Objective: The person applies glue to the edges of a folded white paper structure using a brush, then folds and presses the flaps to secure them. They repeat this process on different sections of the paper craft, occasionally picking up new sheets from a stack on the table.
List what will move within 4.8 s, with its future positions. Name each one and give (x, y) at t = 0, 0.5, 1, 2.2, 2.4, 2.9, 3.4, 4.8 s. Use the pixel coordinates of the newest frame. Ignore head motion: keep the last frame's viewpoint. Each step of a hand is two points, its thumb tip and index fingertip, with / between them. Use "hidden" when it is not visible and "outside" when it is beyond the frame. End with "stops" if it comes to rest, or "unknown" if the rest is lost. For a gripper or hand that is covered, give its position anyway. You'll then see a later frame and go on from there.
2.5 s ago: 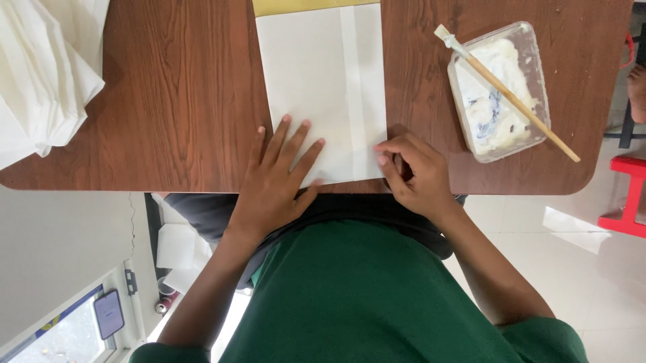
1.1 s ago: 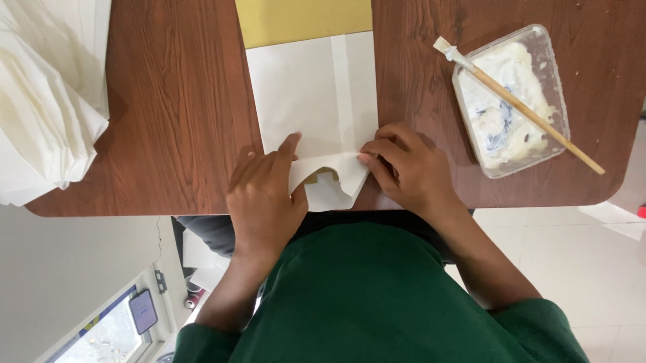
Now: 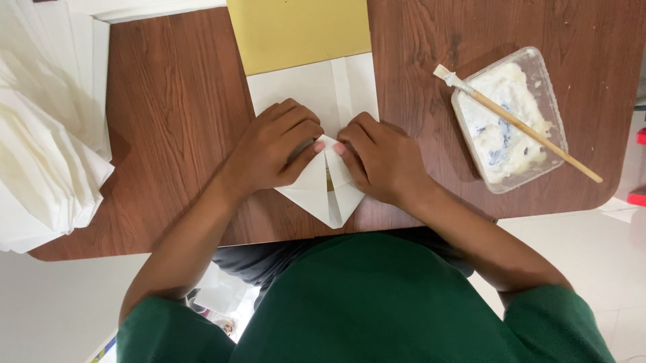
left hand: (322, 141)/(321, 142) (320, 122)/(321, 130) (315, 120)/(310, 121) (310, 152)/(301, 136) (307, 153)/(292, 151) (297, 152)/(293, 155) (291, 157)/(287, 156) (302, 160)/(289, 160)
right hand: (340, 144)/(343, 144) (330, 130)/(337, 135) (330, 125)/(335, 127) (343, 157)/(330, 146) (341, 151)/(339, 128) (342, 146)/(347, 139) (350, 144)/(350, 143) (339, 154)/(350, 148)

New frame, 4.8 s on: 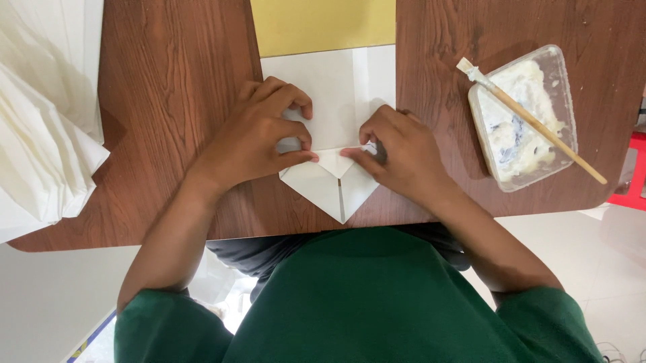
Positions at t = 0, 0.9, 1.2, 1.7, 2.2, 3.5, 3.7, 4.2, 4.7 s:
folded white paper bag: (332, 129) (334, 130) (332, 130) (333, 127) (338, 125) (333, 112) stops
wooden glue brush: (532, 121) (532, 121) (532, 121) (532, 121) (533, 119) (628, 201) (603, 198) (613, 196) (623, 191)
clear plastic glue tub: (523, 118) (523, 118) (523, 118) (523, 118) (523, 118) (506, 128) stops
left hand: (313, 152)/(300, 151) (312, 154)/(299, 153) (312, 156)/(300, 153) (319, 136)/(328, 120) (327, 137)/(340, 112) (470, 222)/(468, 134) (473, 209)/(469, 135) (479, 203)/(467, 148) (481, 202)/(469, 148)
right hand: (351, 147)/(363, 141) (352, 204)/(337, 183) (361, 203)/(355, 192) (346, 175)/(336, 147) (505, 121)/(517, 103) (586, 149)/(573, 145) (576, 138)/(551, 138) (583, 148)/(552, 150) (582, 148)/(550, 155)

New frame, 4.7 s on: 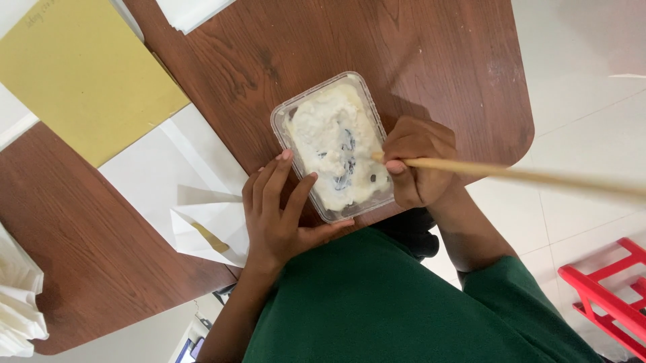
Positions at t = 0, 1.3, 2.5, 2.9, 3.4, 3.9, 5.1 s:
folded white paper bag: (184, 188) (184, 188) (198, 204) stops
wooden glue brush: (485, 170) (518, 146) (281, 201) (302, 249) (278, 227) (271, 209) (278, 281)
clear plastic glue tub: (334, 147) (343, 135) stops
left hand: (355, 219)/(313, 177) (339, 212)/(317, 195) (185, 208)/(170, 207) (178, 199)/(166, 203) (177, 197)/(164, 199) stops
right hand: (386, 160)/(383, 162) (463, 150)/(440, 140) (208, 225)/(216, 214) (212, 235)/(229, 217) (207, 233)/(210, 221) (196, 220)/(207, 209) (202, 247)/(213, 236)

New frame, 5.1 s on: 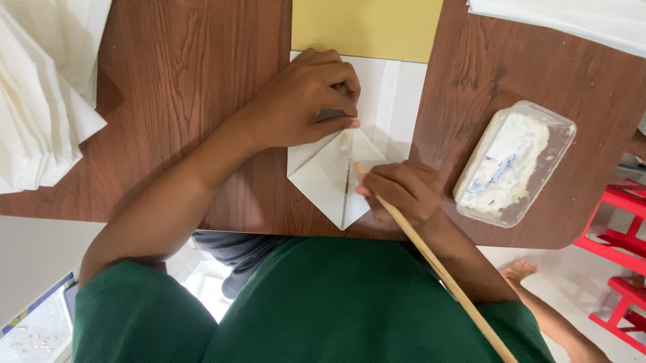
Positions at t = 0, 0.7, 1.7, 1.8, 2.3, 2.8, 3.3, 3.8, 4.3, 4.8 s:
folded white paper bag: (352, 139) (351, 139) (352, 138) (352, 139) (352, 139) (351, 139) (350, 138) (349, 139) (351, 140) (385, 134)
wooden glue brush: (426, 252) (471, 198) (478, 213) (479, 215) (486, 135) (497, 190) (438, 241) (434, 250) (481, 225) (506, 267)
left hand: (363, 124)/(350, 121) (362, 124)/(351, 121) (362, 125)/(350, 121) (362, 124)/(350, 122) (363, 123)/(352, 121) (363, 122)/(349, 121) (360, 122)/(351, 120) (360, 121)/(350, 121) (362, 121)/(349, 121) (412, 194)/(426, 170)
right hand: (358, 186)/(368, 181) (396, 158)/(394, 150) (410, 170)/(401, 154) (409, 174)/(399, 160) (415, 142)/(401, 147) (416, 171)/(409, 170) (380, 176)/(384, 170) (365, 186)/(369, 179) (402, 181)/(398, 178) (427, 209)/(454, 207)

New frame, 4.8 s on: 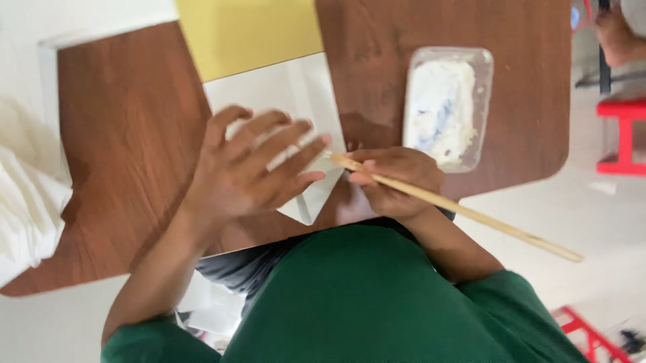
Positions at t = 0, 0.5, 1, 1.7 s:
wooden glue brush: (449, 206) (424, 161) (431, 111) (428, 114)
left hand: (321, 164)/(318, 139) (395, 89)/(389, 108) (435, 18)/(433, 42) (331, 77)/(320, 86)
right hand: (350, 175)/(365, 164) (507, 199)/(490, 192) (481, 174)/(484, 168) (508, 170)/(498, 167)

